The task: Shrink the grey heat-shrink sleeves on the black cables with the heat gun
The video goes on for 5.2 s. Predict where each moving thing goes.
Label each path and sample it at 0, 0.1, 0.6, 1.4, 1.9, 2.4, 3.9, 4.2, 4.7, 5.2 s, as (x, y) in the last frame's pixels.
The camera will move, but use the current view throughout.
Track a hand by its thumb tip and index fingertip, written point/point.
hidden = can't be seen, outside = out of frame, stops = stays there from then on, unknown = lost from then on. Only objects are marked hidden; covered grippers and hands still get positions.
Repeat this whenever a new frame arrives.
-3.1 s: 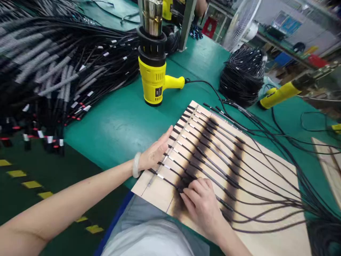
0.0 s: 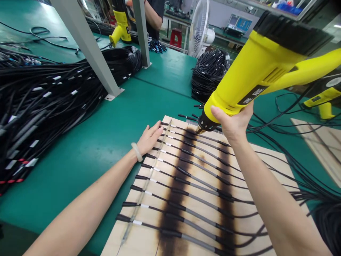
yellow heat gun: (253, 75) (252, 74) (249, 73) (243, 71) (238, 70) (234, 69) hidden (244, 83) (237, 77) (231, 77)
right hand: (211, 109)/(236, 90) (212, 108)/(237, 91) (210, 107)/(235, 89) (205, 108)/(230, 87) (200, 109)/(228, 87) (197, 110)/(227, 86) unknown

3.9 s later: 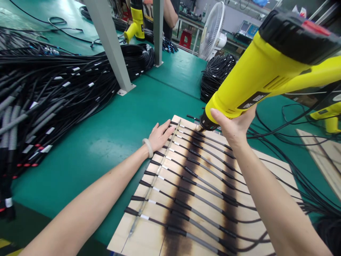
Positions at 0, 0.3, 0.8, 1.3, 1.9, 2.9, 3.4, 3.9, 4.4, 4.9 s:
yellow heat gun: hidden (268, 89) (262, 82) (257, 82) (253, 82) (268, 104) (266, 100) (266, 100) (260, 93) (256, 93)

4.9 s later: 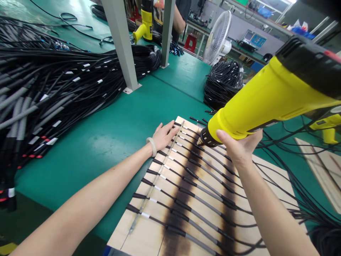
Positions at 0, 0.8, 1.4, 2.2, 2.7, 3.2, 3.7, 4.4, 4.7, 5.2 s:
yellow heat gun: (262, 100) (262, 100) (278, 125) (274, 120) (264, 112) (264, 112) (263, 113) (258, 107) (294, 122) (293, 145)
left hand: (177, 128)/(176, 122) (177, 128)/(176, 122) (177, 128)/(176, 122) (177, 128)/(176, 121) (177, 128)/(177, 121) (178, 127)/(177, 122) (177, 127)/(177, 121) (175, 121)/(172, 117) (175, 123)/(173, 118) (176, 126)/(175, 121)
right hand: (215, 131)/(239, 112) (214, 131)/(236, 114) (226, 144)/(249, 126) (222, 145)/(243, 126) (216, 140)/(237, 122) unknown

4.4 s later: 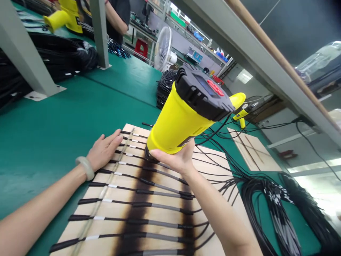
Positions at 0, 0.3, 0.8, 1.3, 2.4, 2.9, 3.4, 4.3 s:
yellow heat gun: (181, 117) (204, 126) (208, 143) (204, 140) (194, 139) hidden hidden (213, 154)
left hand: (119, 137)/(119, 132) (120, 138)/(120, 133) (122, 142)/(123, 136) stops
right hand: (146, 153)/(163, 131) (165, 160)/(177, 142) (173, 167)/(189, 145) (170, 169)/(182, 148) (162, 169)/(171, 149) unknown

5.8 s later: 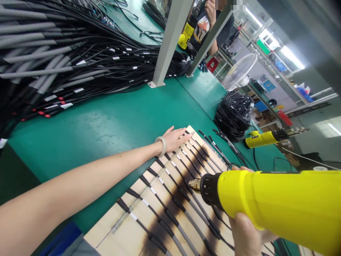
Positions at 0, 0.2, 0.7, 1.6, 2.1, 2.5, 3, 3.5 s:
yellow heat gun: (280, 203) (279, 203) (284, 207) (288, 212) (307, 234) (290, 228) (293, 226) (283, 220)
left hand: (190, 135)/(187, 129) (190, 135)/(187, 130) (190, 135)/(189, 131) (190, 134)/(187, 129) (189, 131)/(182, 124) (169, 157)/(166, 142) (164, 169)/(167, 149) (165, 171)/(168, 150)
right hand: (226, 212)/(239, 188) (228, 212)/(240, 187) (231, 214)/(244, 188) (239, 216)/(250, 191) (244, 232)/(256, 202) (226, 230)/(250, 205) (231, 227)/(250, 195) (221, 233)/(235, 198)

